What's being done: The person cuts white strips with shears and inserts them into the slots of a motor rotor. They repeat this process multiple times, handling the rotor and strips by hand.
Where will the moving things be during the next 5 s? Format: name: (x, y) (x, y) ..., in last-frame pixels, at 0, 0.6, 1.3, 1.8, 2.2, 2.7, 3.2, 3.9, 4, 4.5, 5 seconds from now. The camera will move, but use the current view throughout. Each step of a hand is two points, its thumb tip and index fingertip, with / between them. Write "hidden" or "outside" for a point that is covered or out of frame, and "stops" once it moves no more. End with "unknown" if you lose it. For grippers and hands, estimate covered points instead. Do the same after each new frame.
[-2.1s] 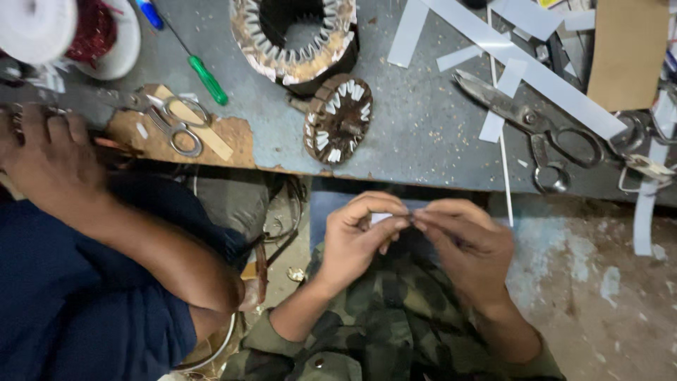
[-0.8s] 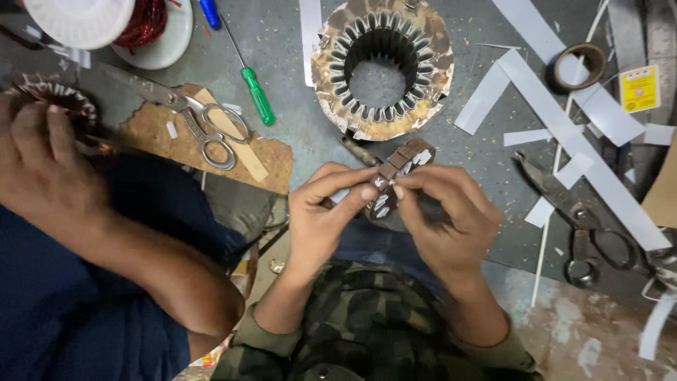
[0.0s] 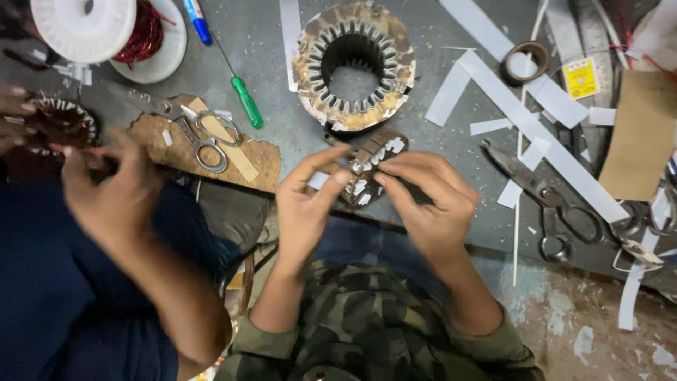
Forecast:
large metal shears: (545, 196) (545, 194) (514, 178) (466, 232) (555, 261) (607, 227) (532, 256) (507, 299) (454, 294) (591, 276) (525, 292)
short white strip: (524, 173) (524, 173) (510, 169) (450, 216) (473, 230) (457, 238) (484, 236) (461, 257) (476, 260) (432, 240) (485, 257)
small white template piece: (317, 181) (368, 254) (443, 245) (434, 238) (435, 249) (422, 238) hidden hidden hidden hidden hidden
thin white tube: (519, 148) (519, 148) (519, 148) (519, 148) (519, 148) (533, 152) (541, 182) stops
left hand: (340, 174)/(339, 152) (360, 253)/(360, 237) (433, 243)/(440, 237) (428, 237)/(429, 227) (432, 249)/(436, 234) (415, 238)/(415, 225) (436, 237)/(437, 228) (412, 250)/(414, 241) (419, 255)/(423, 248) (395, 247)/(398, 238) (438, 257)/(440, 244)
right hand: (391, 178)/(399, 167) (560, 249)/(566, 211) (524, 211)/(540, 169) (469, 260)/(488, 228) (499, 259)/(534, 252) (563, 230)/(605, 227) (464, 248)/(515, 249) (480, 268)/(530, 284) (450, 265)/(487, 282) (551, 254)/(593, 258) (454, 258)/(503, 266)

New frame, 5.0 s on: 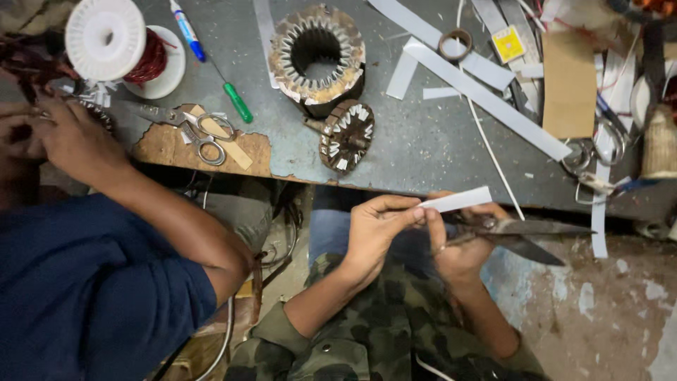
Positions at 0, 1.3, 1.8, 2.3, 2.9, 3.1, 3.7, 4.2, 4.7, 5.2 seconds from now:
large metal shears: (497, 230) (522, 223) (517, 223) (433, 253) (428, 228) (427, 227) (487, 141) (457, 175) (488, 226) (534, 209)
short white strip: (455, 201) (453, 213) (454, 205) (436, 173) (447, 183) (449, 183) (464, 143) (439, 199) (451, 206) (453, 212)
left hand: (417, 212)/(418, 202) (407, 224)/(417, 214) (408, 221)/(413, 193) (406, 180)/(407, 169) (414, 190)/(416, 182) (415, 189)/(417, 181) (399, 166)/(403, 152) (420, 203)/(424, 192) (422, 207)/(425, 199) (418, 219)/(426, 207)
right hand: (432, 212)/(472, 208) (436, 221)/(482, 209) (432, 215)/(479, 209) (421, 281)/(436, 231) (420, 265)/(416, 217) (413, 263)/(416, 218) (469, 171)/(505, 135) (448, 198)/(477, 162) (437, 215)/(482, 203) (446, 215)/(499, 195)

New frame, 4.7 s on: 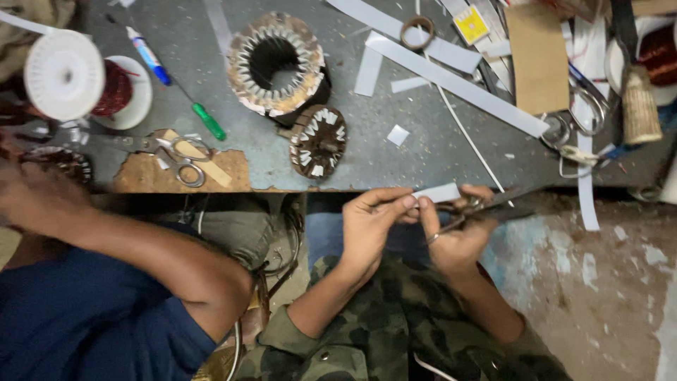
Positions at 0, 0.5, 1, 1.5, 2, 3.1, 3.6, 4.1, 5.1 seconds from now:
large metal shears: (476, 210) (516, 188) (498, 196) (424, 234) (415, 213) (457, 95) (519, 140) (512, 178) (516, 195)
short white strip: (436, 195) (437, 201) (436, 191) (418, 168) (424, 173) (433, 164) (424, 168) (429, 202) (425, 206)
left hand: (407, 199)/(410, 190) (404, 213)/(410, 199) (409, 200)/(410, 187) (396, 174)/(397, 165) (401, 180)/(403, 171) (397, 175)/(400, 161) (407, 175)/(408, 162) (409, 204)/(418, 191) (411, 219)/(408, 190)
right hand: (424, 206)/(467, 188) (429, 206)/(480, 179) (424, 200)/(471, 179) (410, 274)/(416, 220) (405, 251)/(405, 206) (445, 119)/(445, 57) (451, 164)/(458, 134) (435, 200)/(477, 172) (428, 209)/(472, 184)

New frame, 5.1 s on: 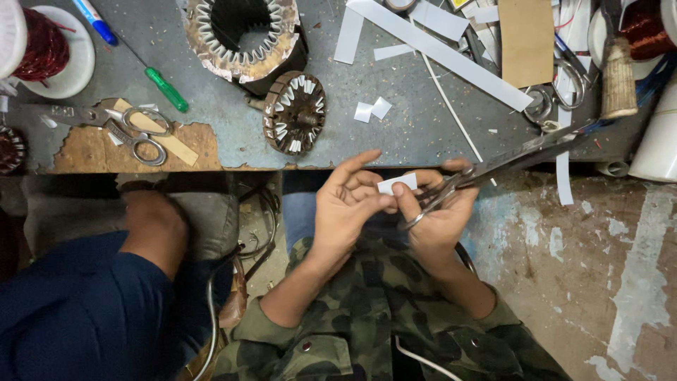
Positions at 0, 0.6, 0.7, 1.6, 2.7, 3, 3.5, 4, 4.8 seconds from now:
large metal shears: (487, 173) (398, 222) (397, 207) (440, 178) (472, 29) (606, 124) (552, 169) (429, 217) (666, 211)
short white strip: (398, 184) (383, 152) (391, 158) (445, 89) stops
long white strip: (439, 53) (439, 53) (439, 53) (439, 53) (413, 9) (547, 64) (537, 123) (493, 163) (485, 95)
small white template piece: hidden hidden hidden (376, 135) (390, 186) (410, 196) (394, 177) hidden hidden
left hand: (384, 197)/(381, 168) (368, 157)/(367, 146) (373, 163)/(373, 153) (368, 141)/(368, 128) (384, 185)/(390, 176) (400, 199)/(404, 189) (386, 176)/(385, 159) (383, 182)/(384, 173) (340, 160)/(332, 139)
right hand: (400, 187)/(445, 161) (395, 259)/(391, 211) (398, 244)/(389, 202) (415, 190)/(429, 146) (471, 76)/(508, 25) (496, 129)/(553, 113) (473, 155)/(517, 153) (409, 182)/(438, 184) (611, 172)/(674, 174)

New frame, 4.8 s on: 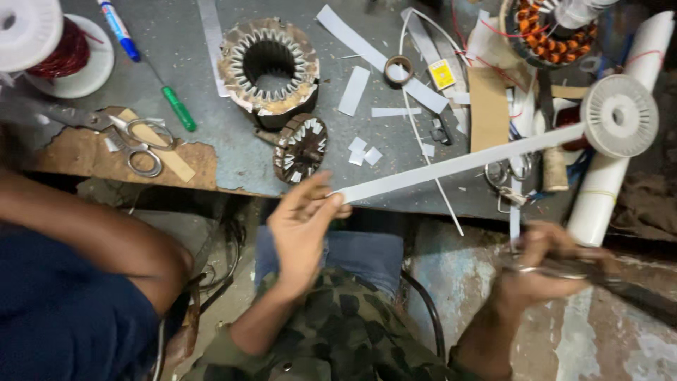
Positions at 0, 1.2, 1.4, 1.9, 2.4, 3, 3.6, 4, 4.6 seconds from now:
large metal shears: (592, 275) (479, 236) (478, 239) (467, 240) (379, 269) (370, 244) (413, 225) (366, 214) (430, 239)
long white strip: (463, 163) (472, 204) (474, 205) (480, 203) (446, 185) (449, 184) (453, 173) (432, 177) (481, 204)
small white template piece: hidden hidden hidden hidden hidden hidden (350, 172) (333, 222) hidden
left hand: (337, 199)/(331, 180) (375, 232)/(383, 222) (375, 233)/(383, 222) (379, 224)/(380, 209) (357, 204)/(356, 194) (360, 211)/(359, 202) (348, 179)/(349, 165) (323, 222)/(326, 216) (367, 230)/(367, 221)
right hand: (552, 239)/(597, 246) (402, 229)/(442, 222) (402, 232)/(440, 225) (393, 224)/(429, 221) (368, 305)/(373, 253) (359, 282)/(358, 236) (386, 244)/(402, 209) (360, 231)/(392, 193) (381, 235)/(417, 220)

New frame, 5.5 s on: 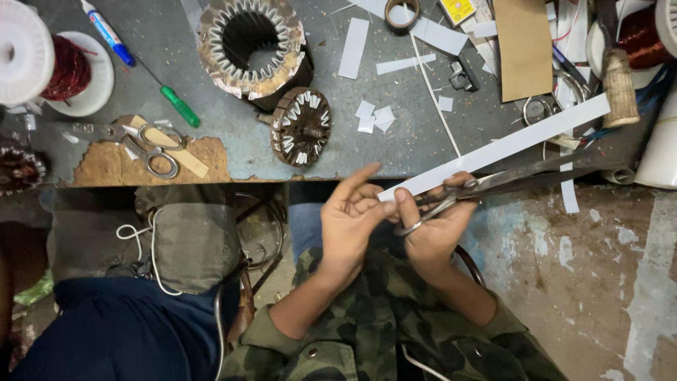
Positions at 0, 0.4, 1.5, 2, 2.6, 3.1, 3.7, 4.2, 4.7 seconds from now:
large metal shears: (481, 185) (400, 224) (415, 193) (385, 175) (455, 183) (480, 175) (475, 180) (408, 228) (390, 208)
long white strip: (494, 149) (459, 127) (460, 135) (452, 134) (471, 149) (469, 155) (473, 155) (443, 133) (452, 142)
small white template piece: hidden hidden (370, 147) (340, 189) hidden hidden hidden hidden hidden
left hand: (388, 204)/(377, 170) (362, 169)/(358, 155) (363, 154)/(362, 141) (334, 191)/(336, 182) (378, 191)/(378, 179) (377, 204)/(384, 188) (380, 205)/(377, 175) (361, 168)/(360, 156) (372, 179)/(373, 169)
right hand: (401, 194)/(446, 176) (399, 259)/(409, 205) (397, 228)/(402, 186) (378, 196)/(408, 151) (397, 201)/(432, 177) (404, 197)/(449, 166) (401, 193)/(447, 172) (399, 250)/(410, 204) (392, 251)/(381, 202)

